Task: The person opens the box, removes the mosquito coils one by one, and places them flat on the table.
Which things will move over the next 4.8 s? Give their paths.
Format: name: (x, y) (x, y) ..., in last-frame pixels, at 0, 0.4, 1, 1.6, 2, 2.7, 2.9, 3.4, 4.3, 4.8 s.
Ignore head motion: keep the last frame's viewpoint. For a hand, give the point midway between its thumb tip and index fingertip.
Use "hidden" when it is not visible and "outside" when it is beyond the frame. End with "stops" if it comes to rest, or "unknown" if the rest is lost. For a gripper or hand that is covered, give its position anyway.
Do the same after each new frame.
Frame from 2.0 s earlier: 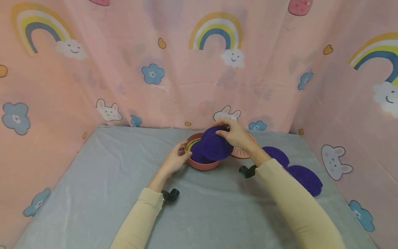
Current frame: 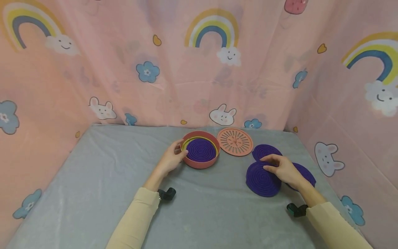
right hand: (266, 163) (265, 167) (263, 156) (243, 143) (226, 144) (221, 148) stops

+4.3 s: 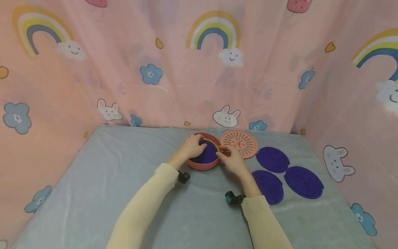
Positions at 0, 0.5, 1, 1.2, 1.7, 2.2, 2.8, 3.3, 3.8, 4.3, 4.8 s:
purple spiral mosquito coil: (203, 152) (204, 152) (203, 150) (203, 150) (202, 148) (194, 144) (163, 144) (140, 147) (128, 153) (126, 154) (126, 156)
left hand: (211, 141) (211, 142) (210, 140) (210, 140) (208, 136) (199, 131) (168, 132) (143, 135) (130, 142) (127, 145) (130, 137)

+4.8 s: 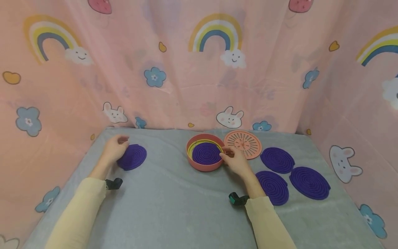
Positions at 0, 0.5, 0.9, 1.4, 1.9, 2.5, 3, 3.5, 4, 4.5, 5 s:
purple spiral mosquito coil: (207, 154) (207, 154) (207, 154) (207, 154) (207, 154) (207, 154) (207, 153) (206, 151) (206, 151) (202, 145) (181, 141)
left hand: (135, 139) (157, 136) (179, 136) (201, 136) (214, 139) (215, 143) (214, 142) (213, 141) (213, 140) (208, 132) (185, 128)

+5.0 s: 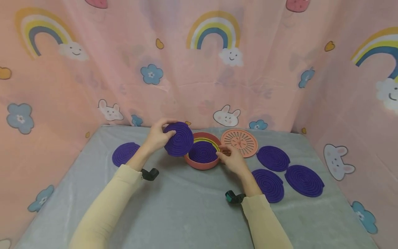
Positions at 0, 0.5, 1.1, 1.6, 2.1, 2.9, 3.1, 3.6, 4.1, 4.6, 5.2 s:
purple spiral mosquito coil: (178, 139) (161, 141) (162, 150) stops
left hand: (182, 126) (163, 130) (164, 140) (165, 141) (171, 135) (196, 134) (201, 135) (208, 139) stops

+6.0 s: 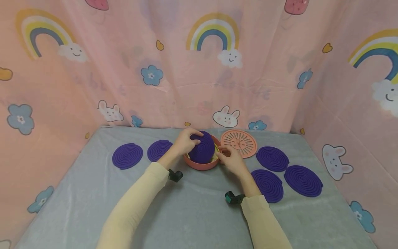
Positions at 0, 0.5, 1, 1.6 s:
purple spiral mosquito coil: (201, 147) (193, 144) (171, 146) (146, 160)
left hand: (207, 138) (197, 135) (175, 138) (150, 151)

